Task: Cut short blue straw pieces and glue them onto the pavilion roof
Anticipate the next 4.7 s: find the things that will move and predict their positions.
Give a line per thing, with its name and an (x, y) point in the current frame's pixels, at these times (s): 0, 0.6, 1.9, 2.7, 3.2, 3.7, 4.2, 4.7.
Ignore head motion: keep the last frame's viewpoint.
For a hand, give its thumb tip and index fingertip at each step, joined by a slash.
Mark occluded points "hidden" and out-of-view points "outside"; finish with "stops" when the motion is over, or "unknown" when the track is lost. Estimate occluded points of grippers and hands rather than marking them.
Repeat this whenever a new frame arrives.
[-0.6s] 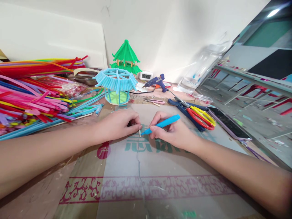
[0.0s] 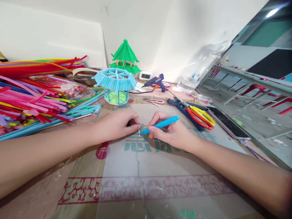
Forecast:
left hand: (140, 126)/(135, 128) (141, 126)/(135, 128) (141, 128)/(137, 128) (140, 136)/(136, 127) stops

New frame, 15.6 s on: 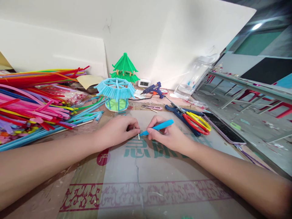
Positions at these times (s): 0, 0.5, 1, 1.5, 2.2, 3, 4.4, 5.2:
left hand: (140, 131)/(136, 133) (140, 130)/(136, 133) (140, 130)/(136, 133) (140, 130)/(136, 133) (138, 131)/(139, 132) (138, 139)/(137, 132) stops

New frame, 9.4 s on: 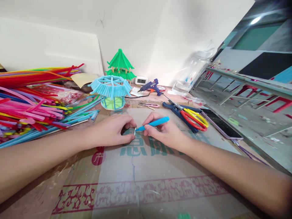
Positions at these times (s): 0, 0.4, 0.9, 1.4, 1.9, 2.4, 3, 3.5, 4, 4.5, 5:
blue marker pen: (153, 124) (153, 124) (153, 124) (159, 118) (160, 120) (159, 122) (155, 122) stops
right hand: (143, 129)/(146, 128) (143, 129)/(145, 128) (144, 128)/(146, 128) (148, 120)/(152, 117) (148, 119)/(147, 120) (147, 119)/(150, 122) (144, 121)/(147, 124) (144, 123)/(146, 125) (143, 123)/(145, 125) stops

